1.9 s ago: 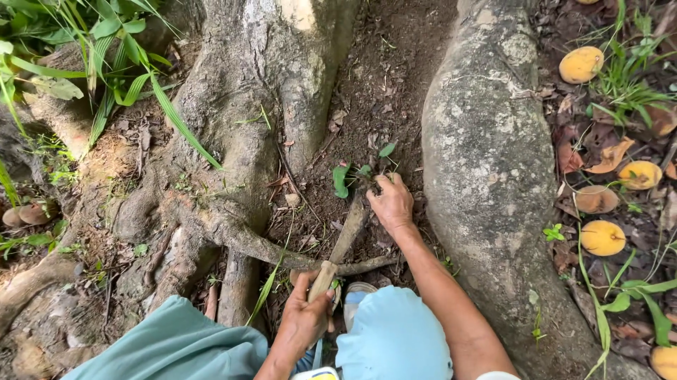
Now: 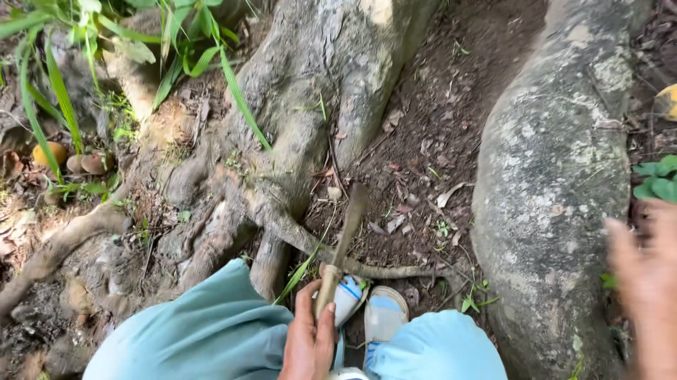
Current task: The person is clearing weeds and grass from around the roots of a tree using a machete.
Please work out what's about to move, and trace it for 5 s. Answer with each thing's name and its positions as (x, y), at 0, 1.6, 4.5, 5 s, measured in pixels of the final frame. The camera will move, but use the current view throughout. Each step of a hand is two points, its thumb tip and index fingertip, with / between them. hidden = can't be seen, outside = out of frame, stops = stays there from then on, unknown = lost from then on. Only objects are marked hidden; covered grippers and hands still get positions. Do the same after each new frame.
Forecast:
machete with wooden handle: (341, 251) (294, 242) hidden hidden
left hand: (332, 308)/(321, 283) (264, 260)/(270, 256) (122, 334)/(126, 323) (76, 319)/(86, 308)
right hand: (576, 228)/(602, 215) (399, 178)/(399, 169) unknown

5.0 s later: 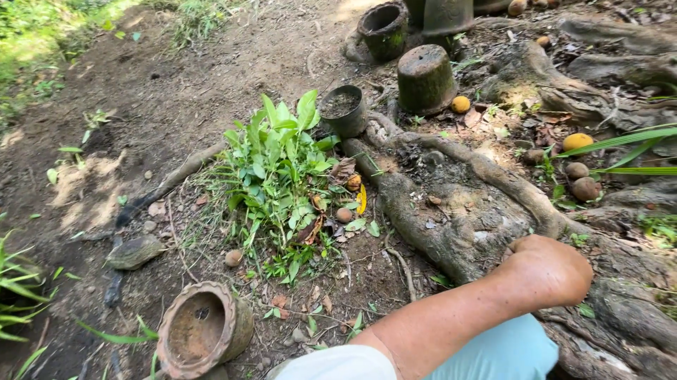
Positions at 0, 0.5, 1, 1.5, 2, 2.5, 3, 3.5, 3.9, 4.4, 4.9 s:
left hand: (560, 288)/(555, 282) (510, 266)/(505, 264) outside outside outside outside outside outside outside outside outside

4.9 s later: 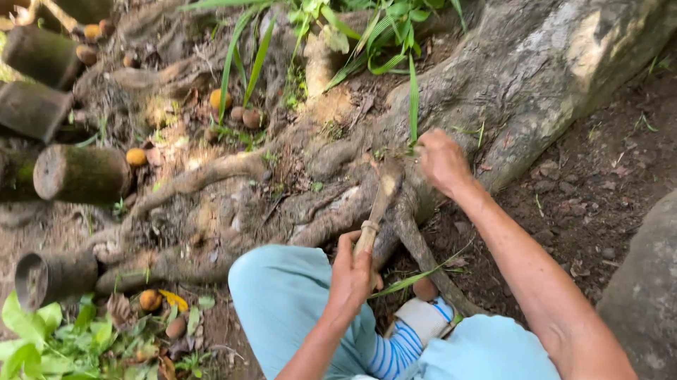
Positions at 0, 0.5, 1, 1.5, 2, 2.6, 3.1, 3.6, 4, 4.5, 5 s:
machete with wooden handle: (376, 216) (377, 206) (380, 206) (472, 272) (448, 274) (458, 289) (480, 291) (467, 269) (468, 263) (488, 256) (474, 238)
thin green weed sprig: (402, 151) (510, 147) (598, 195) (598, 195) (598, 195) (598, 195) (598, 195) (598, 195) (576, 195) hidden hidden
left hand: (363, 256)/(363, 243) (367, 248)/(362, 231) (366, 249)/(360, 230) (446, 294)/(445, 288) (417, 301)/(420, 287) (427, 317)/(429, 301) (448, 311)/(450, 295) (445, 303)/(442, 286) (448, 293)/(441, 278) (462, 278)/(460, 269) (449, 265)/(450, 254)
right hand: (424, 156)/(424, 161) (540, 170)/(538, 174) (502, 213)/(513, 197) (547, 265)/(571, 257) (620, 281)/(615, 272) (587, 305)/(594, 298) (566, 324)/(578, 331) (613, 252)/(610, 248) (583, 219)/(585, 222) outside outside

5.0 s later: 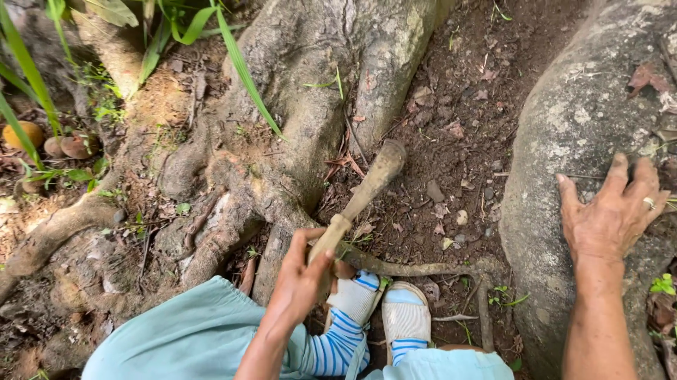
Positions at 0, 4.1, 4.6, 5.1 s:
machete with wooden handle: (354, 206) outside outside outside
left hand: (336, 247)/(337, 232) outside outside outside

